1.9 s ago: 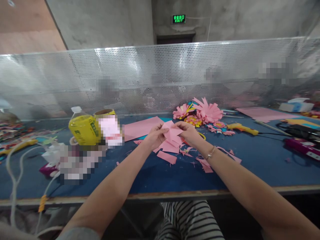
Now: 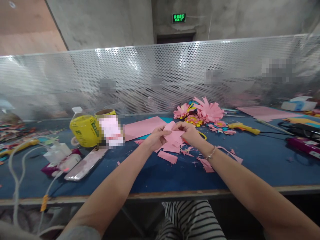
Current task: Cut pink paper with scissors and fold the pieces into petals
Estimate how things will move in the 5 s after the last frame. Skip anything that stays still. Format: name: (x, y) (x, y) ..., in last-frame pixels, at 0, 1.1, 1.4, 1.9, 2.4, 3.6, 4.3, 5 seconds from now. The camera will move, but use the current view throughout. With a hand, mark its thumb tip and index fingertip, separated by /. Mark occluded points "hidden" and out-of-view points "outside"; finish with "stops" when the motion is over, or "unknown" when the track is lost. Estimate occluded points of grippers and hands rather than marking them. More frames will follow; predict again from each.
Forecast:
right hand: (177, 135)/(175, 131) (179, 131)/(175, 125) (179, 130)/(175, 126) (178, 129)/(176, 125) (178, 129)/(177, 127) (175, 128)/(174, 124) stops

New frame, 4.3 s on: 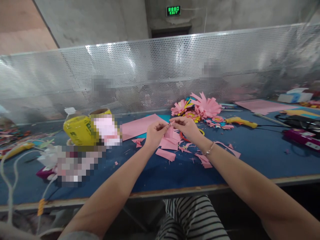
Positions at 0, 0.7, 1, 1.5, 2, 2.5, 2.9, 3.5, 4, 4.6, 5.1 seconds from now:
small folded pink paper: (170, 127) (170, 128) (170, 129) (168, 122) (165, 120) (172, 127) stops
left hand: (170, 126)/(169, 127) (170, 127)/(166, 124) (171, 128)/(168, 126) (167, 124)/(166, 128) (165, 124)/(166, 127) (171, 130)/(168, 133) (172, 129)/(169, 131) (168, 126)/(168, 125) (167, 124)/(167, 121) (169, 125)/(169, 124) (169, 125)/(170, 123)
right hand: (172, 124)/(170, 122) (172, 125)/(170, 121) (175, 123)/(171, 121) (173, 125)/(169, 123) (170, 130)/(166, 127) (178, 122)/(171, 118) (181, 126)/(172, 125) (177, 127)/(169, 124) stops

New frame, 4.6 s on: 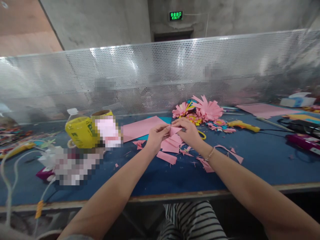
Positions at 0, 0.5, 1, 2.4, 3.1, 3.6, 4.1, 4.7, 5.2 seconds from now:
small folded pink paper: (174, 131) (174, 130) (172, 130) (169, 130) (168, 129) (169, 131) (169, 131) (169, 130) (166, 128)
right hand: (179, 130)/(172, 128) (176, 129)/(172, 127) (176, 128)/(175, 123) (171, 128)/(171, 126) (173, 126)/(173, 126) (172, 129)/(171, 129) (172, 128)/(171, 127) (174, 127)/(173, 126) (177, 123)/(174, 123)

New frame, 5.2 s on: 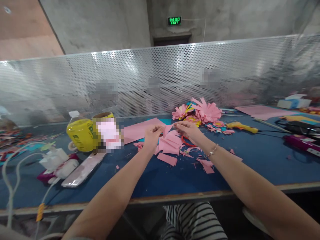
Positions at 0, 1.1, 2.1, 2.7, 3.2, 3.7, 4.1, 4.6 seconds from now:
small folded pink paper: (167, 129) (165, 128) (160, 125) (158, 124) stops
red-handled scissors: (185, 143) (187, 142) (179, 132) (178, 134) (178, 134) (178, 133) (178, 128) (179, 133)
left hand: (165, 127)/(165, 128) (169, 131)/(167, 126) (161, 124)/(160, 127) (159, 123)/(159, 125) stops
right hand: (177, 125)/(175, 125) (190, 140)/(191, 136) (175, 137)/(175, 136) (175, 136)/(177, 138) (175, 137)/(178, 139) (175, 137)/(175, 139) (176, 131)/(178, 134) (175, 137)/(176, 138)

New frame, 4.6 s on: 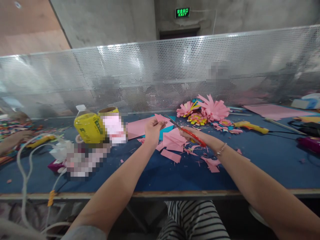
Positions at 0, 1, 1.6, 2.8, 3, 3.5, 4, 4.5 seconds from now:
right hand: (180, 133)/(181, 135) (178, 134)/(187, 136) (181, 133)/(185, 135) (180, 132)/(187, 135) (180, 135)/(188, 136) (181, 133)/(187, 137) (180, 134)/(188, 136) (180, 129)/(185, 135)

